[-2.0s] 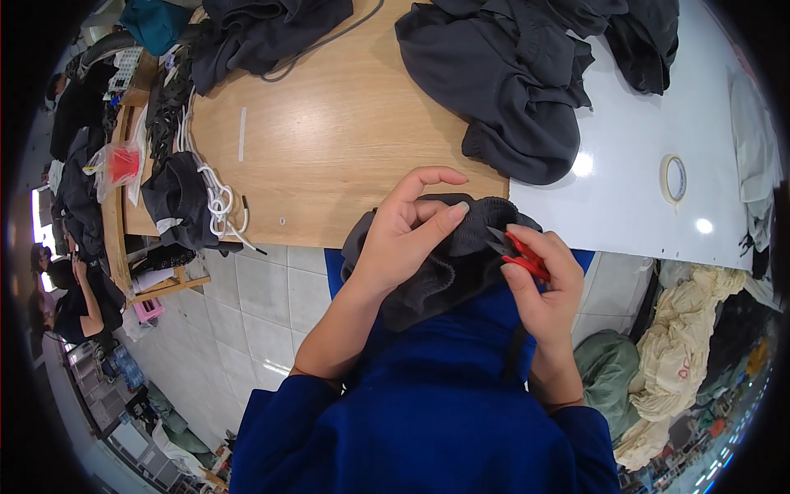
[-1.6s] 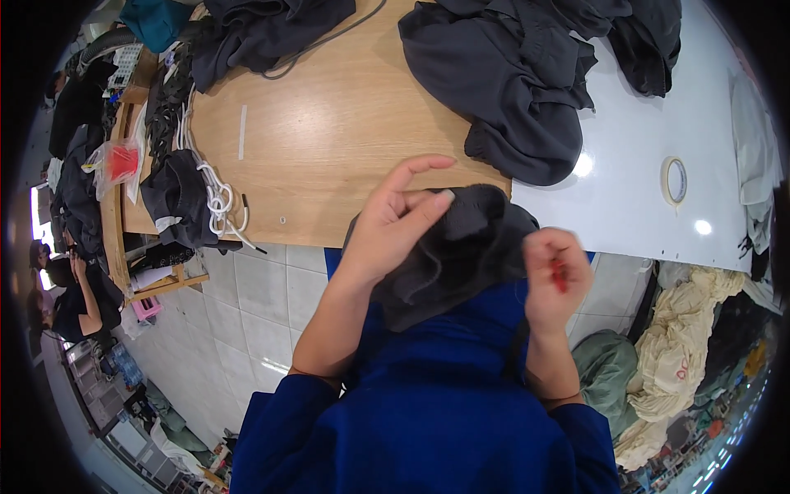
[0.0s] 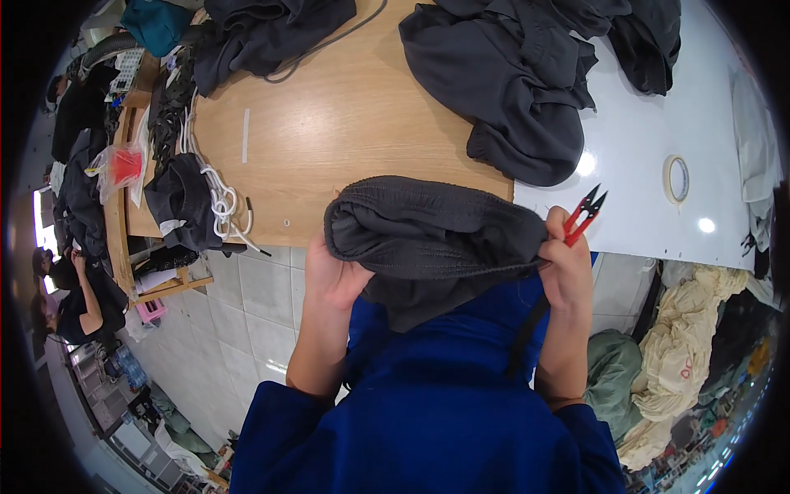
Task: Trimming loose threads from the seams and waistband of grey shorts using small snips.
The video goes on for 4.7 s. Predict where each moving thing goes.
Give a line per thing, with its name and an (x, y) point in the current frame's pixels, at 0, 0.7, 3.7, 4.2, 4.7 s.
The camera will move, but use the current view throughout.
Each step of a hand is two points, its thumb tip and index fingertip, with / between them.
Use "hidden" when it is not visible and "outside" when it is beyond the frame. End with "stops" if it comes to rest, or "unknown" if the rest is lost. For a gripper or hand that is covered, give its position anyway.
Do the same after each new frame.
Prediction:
red thread snips: (583, 216) (609, 206) hidden hidden hidden
grey shorts: (432, 247) (471, 240) (444, 200) stops
left hand: (330, 204)/(365, 191) (348, 209)/(386, 190) unknown
right hand: (542, 247)/(558, 239) (584, 245)/(590, 234) unknown

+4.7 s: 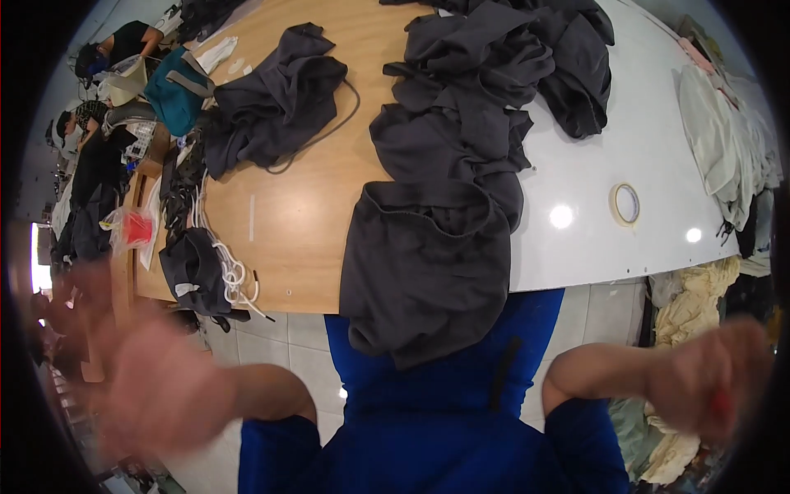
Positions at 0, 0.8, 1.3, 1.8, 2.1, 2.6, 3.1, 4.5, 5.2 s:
red thread snips: (720, 403) (564, 244) (547, 249) (697, 147) (547, 256) (506, 252) (516, 265) (448, 296) (476, 275)
grey shorts: (426, 269) (432, 270) (426, 257) (398, 78) (361, 194) (361, 194) (365, 207) (375, 237) (400, 241)
left hand: (150, 321)/(144, 255) (372, 251)/(375, 254) (321, 196)/(323, 197) (141, 66)/(154, 40) (231, 222)/(234, 215) (361, 283)/(325, 240) (348, 269)/(338, 249) (275, 209)/(286, 209) (374, 315)/(360, 309)
right hand: (729, 381)/(760, 313) (550, 242)/(553, 222) (540, 241)/(536, 235) (641, 131)/(643, 98) (525, 259)/(514, 248) (489, 246)/(479, 240) (503, 258)/(491, 255) (436, 296)/(435, 290) (471, 256)/(459, 244)

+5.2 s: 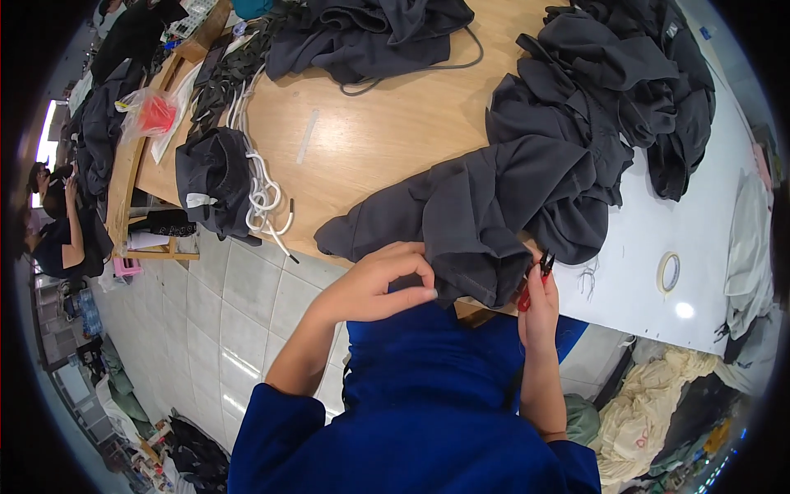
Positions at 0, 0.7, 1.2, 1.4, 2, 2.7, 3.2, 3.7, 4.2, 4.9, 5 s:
red thread snips: (533, 284) (533, 260) (540, 269) (542, 273) (557, 272) (498, 283) (458, 298) (507, 292) (505, 299) (519, 294) (521, 295)
grey shorts: (469, 220) (467, 220) (456, 228) (457, 229) (458, 228) (451, 214) (404, 219) (407, 239) (401, 231) (418, 248) (417, 248)
left hand: (430, 302)/(416, 290) (435, 252)/(417, 215) (373, 232)/(416, 219) (371, 231)/(416, 218) (387, 246)/(381, 240) (418, 220)/(434, 196) (509, 194)/(513, 158) (407, 307)/(413, 290) (458, 279)/(448, 258) (400, 229)/(421, 228) (393, 226)/(414, 223)
right hand: (537, 264)/(526, 245) (501, 256)/(516, 234) (547, 242)/(534, 241) (549, 245)/(533, 239) (525, 267)/(532, 259) (482, 268)/(483, 228) (441, 291)/(442, 251) (505, 267)/(491, 237) (498, 277)/(476, 260) (525, 267)/(511, 249) (528, 267)/(513, 244)

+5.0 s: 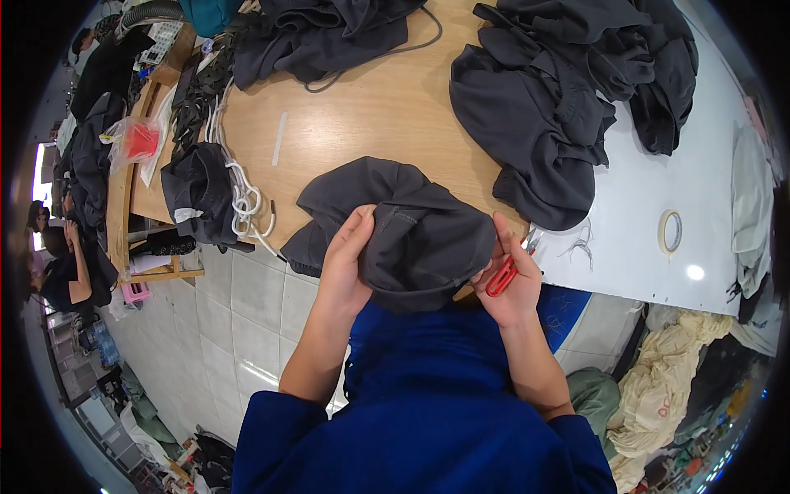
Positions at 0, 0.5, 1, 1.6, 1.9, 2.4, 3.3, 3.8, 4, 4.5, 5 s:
red thread snips: (509, 268) (544, 258) (510, 262) (529, 259) (530, 258) (562, 273) (526, 253) (589, 291) (557, 268) (547, 289) (518, 287)
grey shorts: (395, 232) (385, 224) (391, 218) outside outside stops
grey shorts: (528, 132) (528, 132) (528, 132) (528, 132) (528, 132) (486, 206) (405, 138) (471, 193) (469, 195) (472, 194) (477, 194)
left hand: (364, 213)/(384, 207) (282, 204)/(295, 178) (343, 233)/(325, 199) outside (470, 90)/(459, 46) (421, 145)/(448, 142) (443, 239)/(439, 205) (401, 221)/(400, 204) (393, 224)/(393, 212) (425, 223)/(431, 201) (443, 250)/(445, 210)
right hand: (513, 238)/(493, 216) (557, 224)/(534, 193) (495, 241)/(479, 229) (522, 234)/(507, 227) (524, 234)/(510, 226) (559, 249)/(551, 227) (509, 234)/(491, 211) (574, 284)/(546, 280) (531, 256)/(517, 232) (511, 291)/(526, 241) (496, 276)/(513, 252)

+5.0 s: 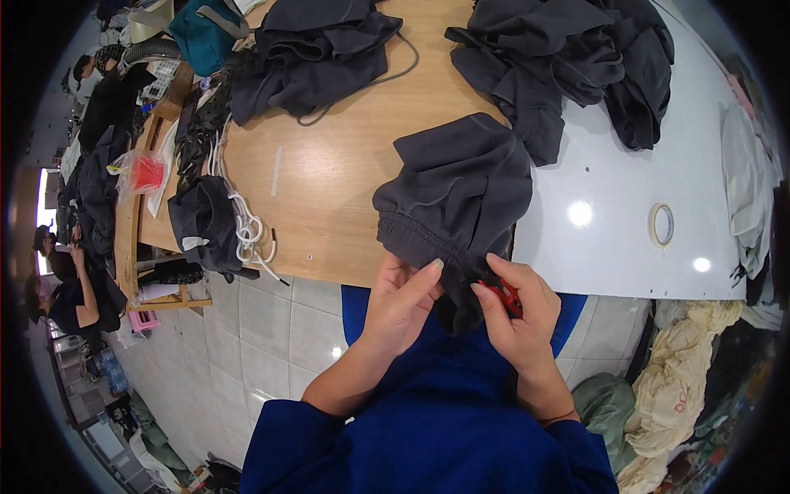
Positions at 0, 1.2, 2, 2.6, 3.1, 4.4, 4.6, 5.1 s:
red thread snips: (501, 294) (541, 285) (542, 302) (485, 299) (527, 283) (507, 298) stops
grey shorts: (457, 210) (459, 215) (459, 217) (464, 215) (457, 221) (445, 228) stops
left hand: (427, 264)/(427, 228) (427, 264)/(444, 233) (412, 255)/(437, 243) (430, 280)/(443, 297) (414, 278)/(424, 253) (448, 269)/(443, 239) (449, 272)/(446, 245) (449, 272)/(446, 248)
right hand: (480, 285)/(492, 260) (502, 266)/(508, 256) (503, 289)/(510, 278) (467, 297)/(482, 272) (504, 282)/(515, 256) (486, 293)/(498, 268) (486, 293)/(496, 274) (488, 296)/(497, 276)

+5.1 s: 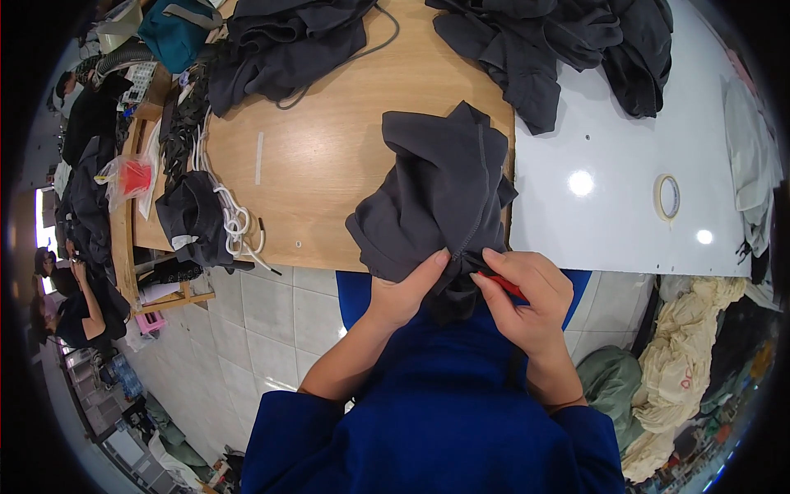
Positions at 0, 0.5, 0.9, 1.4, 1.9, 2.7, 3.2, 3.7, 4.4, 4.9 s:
red thread snips: (501, 282) (529, 237) (542, 179) (479, 243) (573, 200) (486, 255) (516, 243) (511, 253) (488, 258) (467, 252)
grey shorts: (434, 205) (432, 211) (421, 222) (408, 192) (414, 190) (417, 200) (404, 170) (411, 174) (423, 195) (425, 197)
left hand: (440, 253)/(437, 227) (413, 263)/(404, 229) (305, 259)/(351, 222) (355, 252)/(357, 236) (306, 188)/(332, 171) (370, 236)/(371, 241) (361, 220)/(356, 189) (399, 199)/(386, 187) (423, 251)/(400, 250) (435, 257)/(413, 236)
right hand: (484, 277)/(491, 256) (503, 238)/(523, 202) (515, 170)/(513, 163) (486, 237)/(484, 227) (560, 187)/(553, 173) (471, 263)/(479, 234) (504, 244)/(507, 222) (501, 255)/(502, 231) (471, 268)/(480, 237) (470, 265)/(476, 239)

